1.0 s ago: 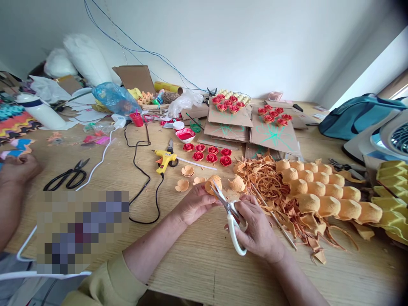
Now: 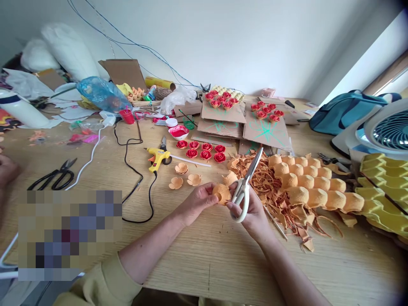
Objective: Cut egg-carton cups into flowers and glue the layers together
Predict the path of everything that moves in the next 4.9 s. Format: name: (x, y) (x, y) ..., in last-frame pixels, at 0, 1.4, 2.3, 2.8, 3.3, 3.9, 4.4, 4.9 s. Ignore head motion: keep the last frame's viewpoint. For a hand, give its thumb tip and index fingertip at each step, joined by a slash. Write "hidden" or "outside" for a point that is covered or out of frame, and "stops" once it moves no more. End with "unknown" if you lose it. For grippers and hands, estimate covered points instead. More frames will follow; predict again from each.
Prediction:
white-handled scissors: (245, 184) (224, 200) (224, 198) (224, 198) (224, 201) (223, 203) (222, 203) (231, 194)
orange egg-carton cup: (221, 194) (206, 180) (211, 187) (213, 191) stops
left hand: (221, 198)/(224, 195) (207, 178)/(206, 179) (213, 183)/(213, 186) (214, 188)/(216, 190) (213, 188)/(215, 192) (212, 189)/(214, 193) (209, 191)/(208, 194) (208, 187)/(210, 190)
right hand: (226, 206)/(230, 191) (221, 209)/(230, 212) (225, 206)/(230, 202) (223, 208)/(228, 202) (223, 213)/(231, 211) (223, 215)/(234, 217) (222, 214)/(232, 218) (228, 202)/(232, 209)

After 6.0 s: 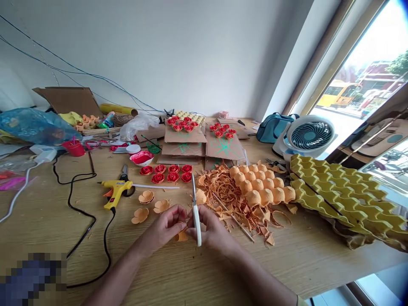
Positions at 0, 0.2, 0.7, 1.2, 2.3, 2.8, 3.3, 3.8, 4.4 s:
white-handled scissors: (195, 209) (203, 203) (209, 199) (200, 206) (188, 221) (189, 218) (190, 218) (190, 222) (190, 222)
orange egg-carton cup: (183, 234) (185, 216) (189, 211) (178, 204) (169, 201) (171, 202) (171, 202) (171, 204) (172, 206)
left hand: (189, 223)/(185, 221) (190, 220)/(190, 209) (188, 221)/(191, 215) (178, 211)/(178, 206) (173, 208)/(173, 211) (174, 209)/(171, 213) (177, 209)/(177, 208) (178, 211)/(177, 212) (180, 214)/(181, 212)
right hand: (183, 234)/(190, 221) (188, 223)/(196, 212) (192, 217)/(199, 209) (192, 219)/(194, 222) (184, 231)/(190, 235) (186, 231)/(191, 232) (190, 230)/(194, 227) (186, 234)/(191, 235) (185, 237)/(189, 235)

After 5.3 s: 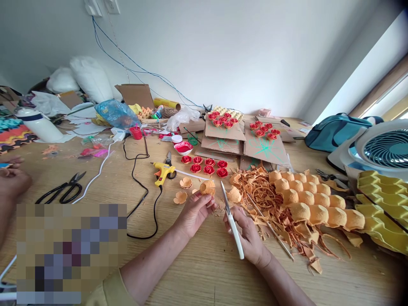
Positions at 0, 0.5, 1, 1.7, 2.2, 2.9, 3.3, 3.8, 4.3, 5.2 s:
white-handled scissors: (230, 216) (227, 216) (227, 216) (228, 216) (228, 216) (249, 197) (242, 199) (238, 195) (229, 214) (225, 212)
orange egg-carton cup: (208, 188) (210, 191) (212, 194) (212, 193) (211, 193) (223, 203) (222, 209) (223, 208) (211, 201) (208, 200)
left hand: (212, 196)/(210, 198) (216, 200)/(213, 200) (221, 204)/(218, 201) (220, 204)/(218, 201) (217, 203)/(217, 199) (227, 213)/(230, 206) (223, 205)/(222, 207) (223, 208)/(218, 206) (211, 199)/(207, 195) (211, 201)/(209, 198)
right hand: (226, 226)/(228, 231) (224, 226)/(224, 227) (224, 226)/(227, 229) (224, 225)/(227, 231) (224, 227)/(226, 231) (231, 212)/(234, 202) (227, 218)/(232, 206) (231, 212)/(237, 209) (233, 220)/(226, 229) (228, 221)/(232, 224)

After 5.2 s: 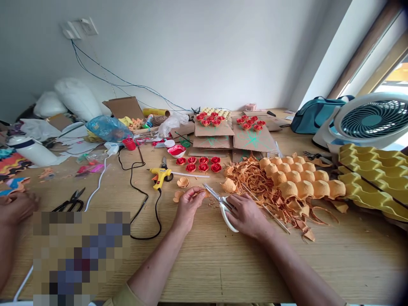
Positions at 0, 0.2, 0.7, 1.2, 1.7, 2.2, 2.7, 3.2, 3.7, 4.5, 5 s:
white-handled scissors: (222, 202) (222, 202) (222, 202) (221, 203) (220, 205) (220, 204) (220, 208) (220, 208) (226, 198) (228, 191) (239, 184)
orange egg-carton cup: (204, 193) (202, 193) (203, 194) (206, 199) (211, 200) (211, 201) (209, 201) (208, 200) (208, 197) (215, 208) (217, 199)
left hand: (207, 193)/(205, 192) (205, 192)/(203, 192) (205, 192)/(203, 192) (209, 195)/(207, 194) (210, 197)/(209, 195) (210, 197)/(209, 196) (209, 197)/(209, 196) (207, 199)/(210, 200) (208, 196)/(209, 197) (219, 211)/(221, 203) (224, 210)/(221, 196)
right hand: (226, 210)/(230, 212) (225, 210)/(229, 208) (226, 209)/(229, 206) (222, 214)/(227, 205) (221, 220)/(226, 208) (220, 221)/(227, 210) (221, 222)/(227, 215) (223, 221)/(228, 217) (227, 207)/(234, 212) (222, 209)/(225, 203) (226, 202)/(229, 193)

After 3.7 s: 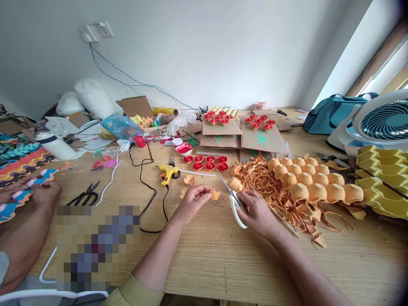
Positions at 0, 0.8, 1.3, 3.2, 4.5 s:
white-handled scissors: (232, 196) (235, 189) (246, 183) hidden (225, 202)
orange egg-carton cup: (214, 195) (221, 206) (224, 198) (210, 187) (211, 189)
left hand: (215, 194)/(215, 195) (225, 209)/(227, 201) (230, 208)/(227, 195) (216, 193)/(214, 191) (216, 194)/(214, 194)
right hand: (233, 206)/(240, 211) (228, 208)/(231, 201) (232, 200)/(236, 192) unknown

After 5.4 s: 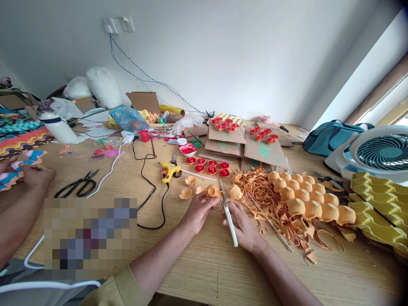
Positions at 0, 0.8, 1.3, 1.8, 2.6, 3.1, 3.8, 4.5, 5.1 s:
white-handled scissors: (226, 208) (226, 209) (226, 210) (226, 209) (226, 213) (236, 201) (243, 196) (239, 198) (225, 205)
orange egg-carton cup: (214, 192) (211, 191) (210, 190) (209, 189) (209, 190) (215, 192) (222, 206) (220, 197) (213, 195)
left hand: (220, 199)/(217, 199) (217, 197)/(214, 196) (213, 195)/(210, 197) (214, 196)/(214, 190) (212, 197)/(212, 193) (216, 199)/(216, 194) (222, 202)/(222, 206) (224, 201)/(219, 200) (216, 193)/(213, 193)
right hand: (221, 219)/(225, 220) (223, 218)/(229, 224) (224, 219)/(227, 223) (224, 219)/(231, 222) (224, 222)/(229, 228) (228, 212)/(228, 212) (229, 213)/(233, 204) (232, 207)/(235, 208) (228, 214)/(231, 213)

